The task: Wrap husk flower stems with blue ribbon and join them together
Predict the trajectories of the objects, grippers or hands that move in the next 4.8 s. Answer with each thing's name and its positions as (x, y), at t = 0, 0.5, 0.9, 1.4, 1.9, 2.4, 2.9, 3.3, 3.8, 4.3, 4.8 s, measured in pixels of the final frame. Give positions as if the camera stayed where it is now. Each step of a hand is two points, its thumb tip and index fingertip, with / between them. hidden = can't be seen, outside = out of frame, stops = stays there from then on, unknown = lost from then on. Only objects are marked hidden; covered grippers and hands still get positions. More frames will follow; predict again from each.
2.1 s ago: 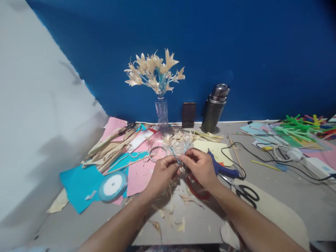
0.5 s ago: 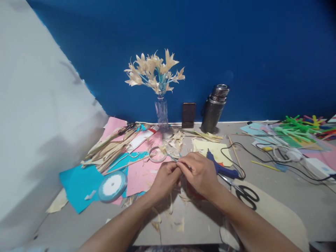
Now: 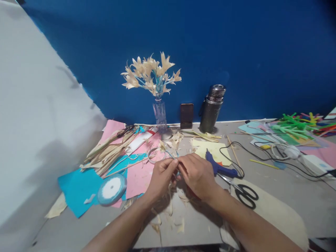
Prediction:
left hand: (179, 160)/(179, 172) (173, 154)/(174, 162) (176, 155)/(174, 165) (175, 158)/(174, 160) (171, 155)/(169, 159) (172, 157)/(170, 162) (168, 154)/(167, 160) (170, 154)/(169, 159) (172, 157)/(171, 162) (172, 157)/(171, 163) (171, 155)/(170, 160)
right hand: (180, 162)/(180, 166) (184, 155)/(185, 159) (174, 161)/(176, 165) (175, 160)/(177, 163) (176, 161)/(178, 164) (177, 166)/(178, 163) (180, 158)/(180, 160) (175, 162)/(173, 159) (172, 167)/(174, 172) (173, 168)/(173, 168) (173, 163)/(175, 165)

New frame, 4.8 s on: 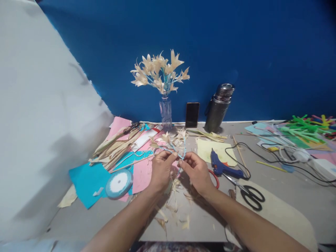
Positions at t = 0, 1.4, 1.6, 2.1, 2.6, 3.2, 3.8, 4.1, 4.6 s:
three-flower husk sprig with blue ribbon-wrapped stems: (175, 151) (176, 152) (176, 154) (177, 156) (177, 155) (178, 153) (182, 158) (181, 157) (178, 156)
left hand: (178, 153)/(177, 158) (178, 153)/(177, 156) (181, 157)/(178, 158) (183, 159)/(182, 162) (180, 159)/(179, 160) (181, 156)/(178, 161) (189, 167)/(186, 165) (185, 157)/(183, 162) (182, 154)/(177, 156)
right hand: (180, 161)/(182, 163) (181, 160)/(182, 159) (182, 160)/(185, 163) (182, 163)/(185, 166) (181, 163)/(184, 166) (182, 159)/(185, 163) (188, 156)/(189, 160) (190, 154)/(190, 154) (184, 159)/(181, 157)

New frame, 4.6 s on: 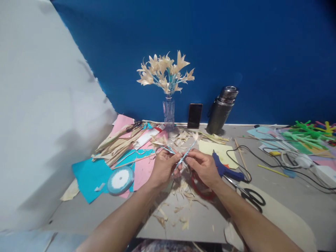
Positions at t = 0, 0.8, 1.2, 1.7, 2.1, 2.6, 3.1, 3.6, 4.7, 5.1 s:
three-flower husk sprig with blue ribbon-wrapped stems: (180, 155) (179, 155) (179, 156) (179, 155) (179, 156) (180, 153) (180, 152) (187, 156) (181, 153) (179, 153)
left hand: (184, 153)/(179, 156) (184, 154)/(180, 158) (185, 154)/(180, 161) (185, 154)/(181, 160) (183, 156)/(181, 162) (179, 151)/(177, 155) (179, 151)/(178, 155) (191, 159)/(188, 164) (185, 154)/(181, 159) (183, 153)/(179, 157)
right hand: (186, 159)/(182, 157) (185, 161)/(185, 169) (183, 165)/(181, 168) (182, 161)/(185, 162) (183, 159)/(187, 166) (186, 159)/(190, 165) (184, 161)/(189, 168) (188, 158)/(185, 155) (184, 161)/(185, 158) (181, 163)/(181, 160)

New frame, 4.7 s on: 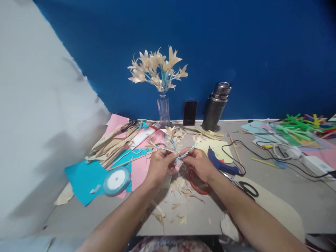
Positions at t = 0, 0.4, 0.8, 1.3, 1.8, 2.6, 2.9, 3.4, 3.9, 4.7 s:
three-flower husk sprig with blue ribbon-wrapped stems: (176, 150) (174, 151) (175, 150) (175, 150) (175, 150) (185, 139) (187, 138) (190, 135) stops
right hand: (179, 158)/(180, 155) (176, 161)/(177, 157) (182, 155)/(180, 160) (181, 159)/(181, 162) (180, 157)/(178, 161) (190, 144)/(192, 151) (192, 142)/(193, 148) (194, 141)/(196, 148) (198, 141)/(196, 147) (196, 139)/(198, 146)

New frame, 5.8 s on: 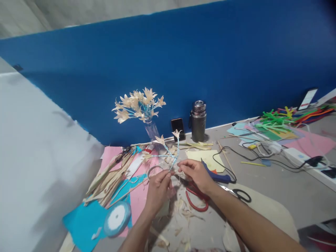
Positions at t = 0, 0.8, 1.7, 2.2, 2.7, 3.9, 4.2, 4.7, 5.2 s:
three-flower husk sprig with blue ribbon-wrapped stems: (172, 155) (178, 162) (177, 162) (182, 162) (179, 165) (177, 171) (174, 170) (170, 172) (173, 166)
left hand: (171, 173)/(176, 178) (176, 178)/(180, 176) (178, 176)/(179, 190) (159, 175)/(154, 192) (179, 182)/(181, 190) (180, 179)/(181, 189) (181, 178)/(182, 184) (180, 175)/(180, 182) (181, 177)/(180, 180)
right hand: (180, 166)/(178, 168) (179, 168)/(181, 170) (177, 172)/(180, 174) (180, 170)/(184, 174) (179, 175)/(178, 171) (178, 172)/(185, 179) (178, 172)/(185, 179) (174, 176)/(182, 182) (179, 168)/(183, 176)

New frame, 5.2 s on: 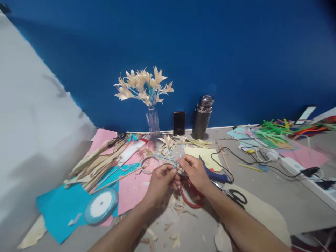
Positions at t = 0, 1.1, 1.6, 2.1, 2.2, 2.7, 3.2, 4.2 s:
three-flower husk sprig with blue ribbon-wrapped stems: (172, 157) (180, 155) (175, 159) (166, 157) (165, 157) (170, 158) (175, 161) (181, 168)
left hand: (180, 169)/(178, 172) (168, 166)/(166, 153) (177, 173)/(178, 176) (173, 169)/(171, 177) (172, 169)/(171, 177) (175, 171)/(175, 178) (176, 171)/(176, 181) (175, 172)/(175, 174)
right hand: (179, 160)/(181, 169) (186, 156)/(186, 163) (180, 162)/(183, 169) (176, 165)/(177, 171) (174, 167)/(177, 173) (175, 169)/(176, 171) (178, 163)/(183, 172) (183, 161)/(181, 166)

